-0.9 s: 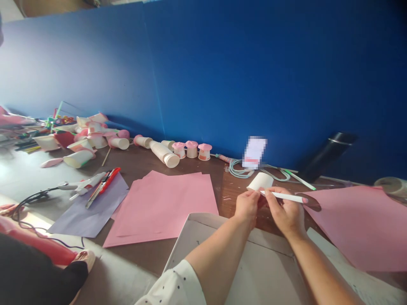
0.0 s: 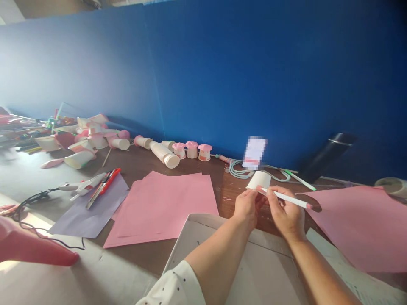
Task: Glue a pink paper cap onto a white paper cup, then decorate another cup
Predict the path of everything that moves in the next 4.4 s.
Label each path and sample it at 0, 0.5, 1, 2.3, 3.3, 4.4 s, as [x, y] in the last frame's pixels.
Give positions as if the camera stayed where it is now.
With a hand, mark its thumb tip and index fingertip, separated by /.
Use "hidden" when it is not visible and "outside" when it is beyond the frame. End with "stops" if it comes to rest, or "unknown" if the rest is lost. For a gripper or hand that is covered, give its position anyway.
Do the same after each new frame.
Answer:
white marker with pink end: [287, 198] [294, 199] [295, 199] [295, 200] [289, 199] [289, 200]

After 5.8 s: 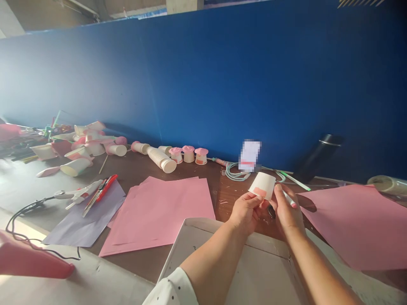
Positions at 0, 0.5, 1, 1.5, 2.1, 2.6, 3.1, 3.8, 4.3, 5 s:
white paper cup: [263, 186] [267, 189] [265, 189] [261, 191] [258, 191] [254, 192] [250, 190] stops
white marker with pink end: [287, 197] [288, 198] [286, 198] [283, 199] [275, 197] [272, 198] [283, 200] [280, 202] stops
left hand: [267, 195]/[262, 194] [273, 199]/[267, 198] [271, 200]/[268, 195] [267, 202]/[265, 202] [267, 200]/[262, 200] [256, 189]/[261, 190] [250, 186]/[250, 186] [256, 188]/[255, 187] stops
right hand: [277, 187]/[276, 182] [276, 185]/[272, 187] [278, 185]/[269, 187] [275, 187]/[263, 190] [266, 188]/[262, 186] [262, 188]/[260, 186] [273, 191]/[273, 178] [265, 193]/[263, 187] stops

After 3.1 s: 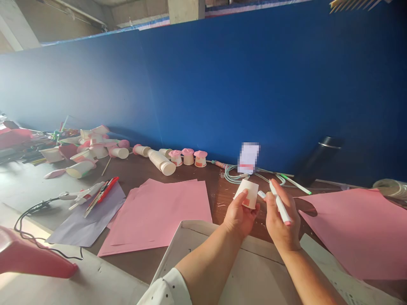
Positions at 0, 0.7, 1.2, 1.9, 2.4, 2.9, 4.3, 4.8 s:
left hand: [247, 189]/[248, 189] [252, 191]/[252, 190] [253, 191]/[254, 193] [255, 192]/[255, 191] [255, 192]/[255, 191] [255, 192]/[255, 190] [249, 189]/[252, 196] unknown
right hand: [269, 194]/[270, 181] [261, 196]/[260, 190] stops

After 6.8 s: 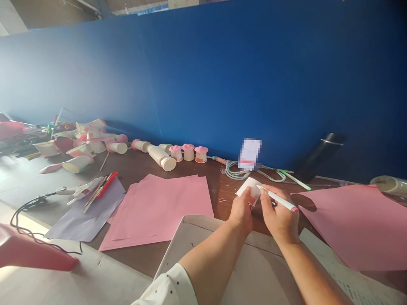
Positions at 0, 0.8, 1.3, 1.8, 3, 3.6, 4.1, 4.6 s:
white marker with pink end: [277, 197] [276, 198] [274, 198] [273, 199] [285, 201] [283, 199] stops

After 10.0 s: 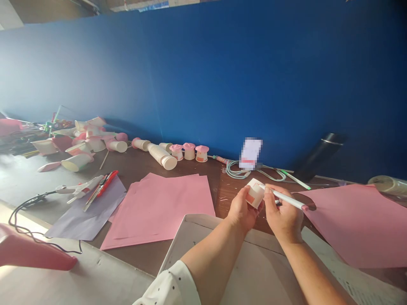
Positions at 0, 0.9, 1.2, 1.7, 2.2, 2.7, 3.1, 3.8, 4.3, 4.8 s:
left hand: [248, 186]/[252, 186] [248, 186]/[252, 186] [248, 186]/[252, 186] [248, 186]/[252, 186] [247, 186]/[252, 186] [247, 185]/[251, 186] [250, 186]/[252, 186] [257, 190]/[255, 186] stops

